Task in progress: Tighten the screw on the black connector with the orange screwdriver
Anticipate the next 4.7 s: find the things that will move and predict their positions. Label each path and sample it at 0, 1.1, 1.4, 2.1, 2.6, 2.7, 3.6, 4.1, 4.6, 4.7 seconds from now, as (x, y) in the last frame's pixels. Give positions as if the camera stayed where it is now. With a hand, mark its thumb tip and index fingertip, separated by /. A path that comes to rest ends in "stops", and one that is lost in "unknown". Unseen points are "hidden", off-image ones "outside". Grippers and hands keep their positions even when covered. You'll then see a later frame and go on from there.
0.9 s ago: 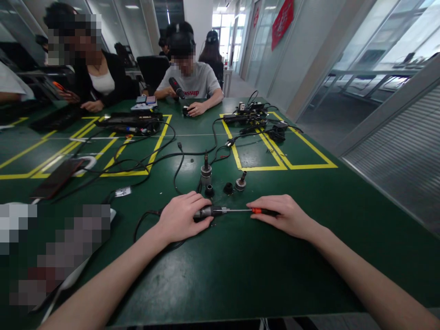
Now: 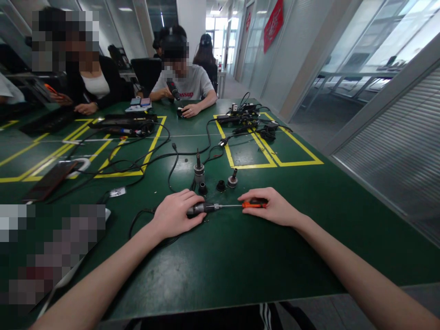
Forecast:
right hand: (240, 210)/(235, 204) (241, 206)/(237, 203) (241, 202)/(239, 209) (243, 206)/(238, 199) (243, 201)/(237, 199) (242, 203)/(237, 199) (242, 202)/(238, 204) (242, 198)/(236, 199) (242, 195)/(237, 197) (242, 197)/(237, 193)

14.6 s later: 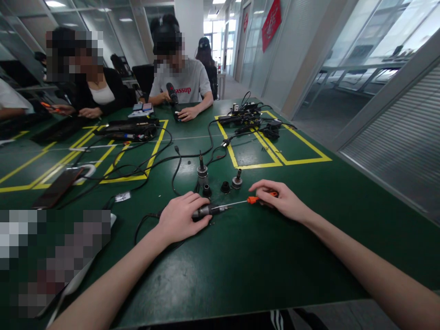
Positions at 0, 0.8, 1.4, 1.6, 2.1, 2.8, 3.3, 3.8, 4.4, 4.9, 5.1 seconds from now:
orange and black screwdriver: (252, 200) (251, 200) (251, 202) (250, 202) (251, 202) (252, 205) (251, 203) (251, 203) (252, 205) (253, 209) (253, 209)
right hand: (253, 191)/(248, 194) (250, 201)/(248, 196) (251, 191)/(248, 201) (250, 197)/(247, 195) (250, 200)/(247, 197) (252, 197)/(247, 206) (252, 199)/(247, 203) (251, 204)/(246, 197) (252, 195)/(249, 206) (256, 202)/(250, 211) (254, 205)/(250, 209)

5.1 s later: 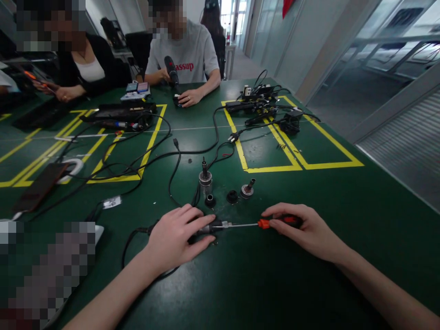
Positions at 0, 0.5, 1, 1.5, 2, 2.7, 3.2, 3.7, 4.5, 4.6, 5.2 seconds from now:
orange and black screwdriver: (263, 224) (261, 216) (262, 217) (262, 216) (261, 217) (261, 216) stops
left hand: (212, 236)/(214, 219) (210, 227)/(211, 215) (213, 227)/(210, 215) (214, 227)/(210, 216) (214, 226)/(210, 216) stops
right hand: (267, 221)/(260, 221) (261, 214)/(255, 208) (263, 217)/(256, 207) (262, 217)/(257, 208) (262, 213)/(256, 211) (264, 206)/(257, 211) (267, 201)/(263, 213) (261, 204)/(262, 214) (260, 211)/(259, 205) (260, 210)/(259, 207) (260, 203)/(261, 211)

